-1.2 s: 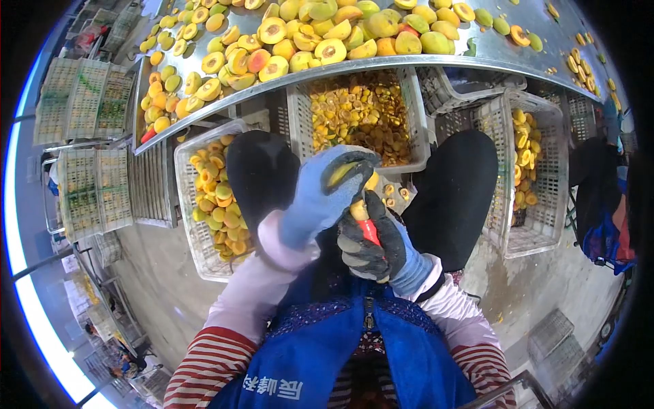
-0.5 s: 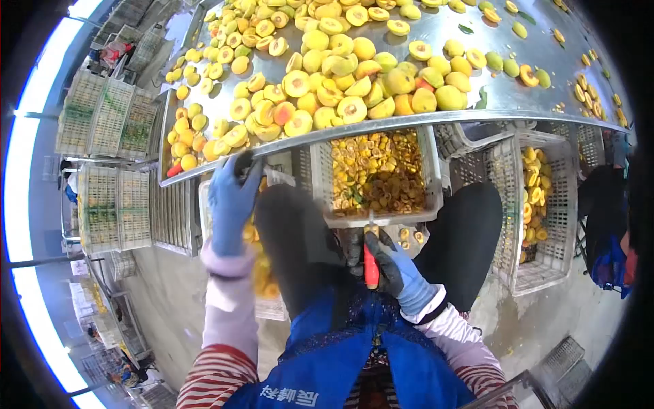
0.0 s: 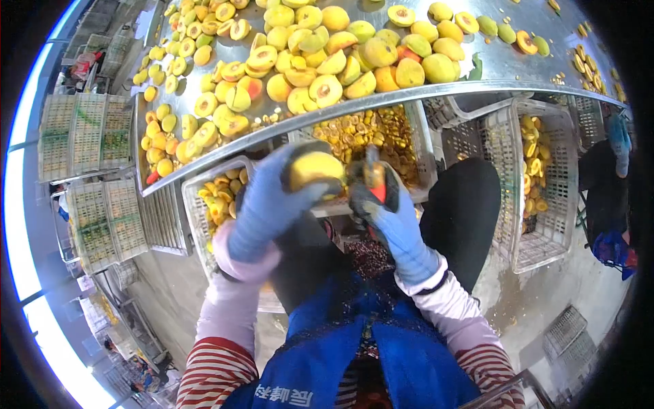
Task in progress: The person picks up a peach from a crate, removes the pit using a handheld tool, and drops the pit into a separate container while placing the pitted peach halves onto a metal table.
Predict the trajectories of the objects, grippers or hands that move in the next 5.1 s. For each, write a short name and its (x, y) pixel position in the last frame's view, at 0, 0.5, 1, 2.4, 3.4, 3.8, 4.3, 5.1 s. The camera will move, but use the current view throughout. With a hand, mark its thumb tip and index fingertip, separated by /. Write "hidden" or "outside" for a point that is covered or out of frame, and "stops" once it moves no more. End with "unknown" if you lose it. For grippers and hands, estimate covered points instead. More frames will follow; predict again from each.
red-handled pitting knife: (375, 179) (357, 243) (362, 256) (375, 244) (350, 205) (351, 236) (364, 237) (360, 260)
yellow peach half: (316, 171) (337, 230) (346, 240) (272, 234) hidden hidden hidden hidden
yellow peach half: (234, 126) (234, 126) (234, 126) (234, 126) (327, 195) (329, 227) (344, 232) (345, 230)
left hand: (324, 178)/(318, 148) (325, 221)/(336, 203) (351, 238)/(353, 220) (236, 220)/(251, 209) (318, 182)/(329, 168) (331, 220)/(340, 204) (340, 228)/(351, 204) (363, 228)/(365, 222)
right hand: (360, 202)/(364, 176) (350, 266)/(364, 227) (349, 277)/(366, 238) (383, 219)/(363, 243) (341, 230)/(357, 186) (342, 261)/(349, 220) (351, 262)/(366, 225) (350, 267)/(338, 253)

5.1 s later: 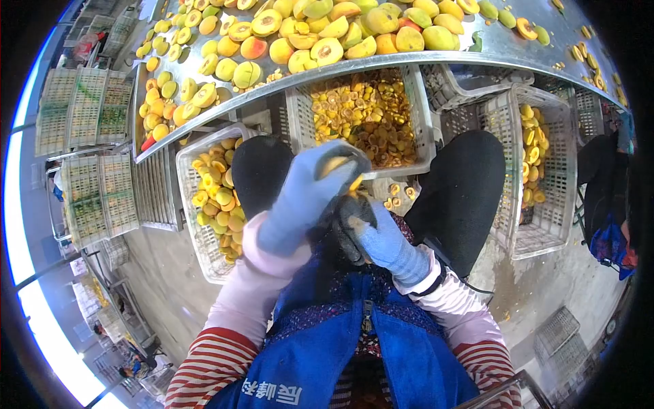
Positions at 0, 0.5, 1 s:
red-handled pitting knife: (355, 210) (351, 226) (359, 208)
yellow peach half: (340, 172) (342, 176) (288, 175)
left hand: (359, 168)/(361, 164) (360, 176)/(362, 163) (274, 152)/(294, 149)
right hand: (344, 215)/(332, 204) (359, 193)/(341, 230) (369, 178)/(355, 215)

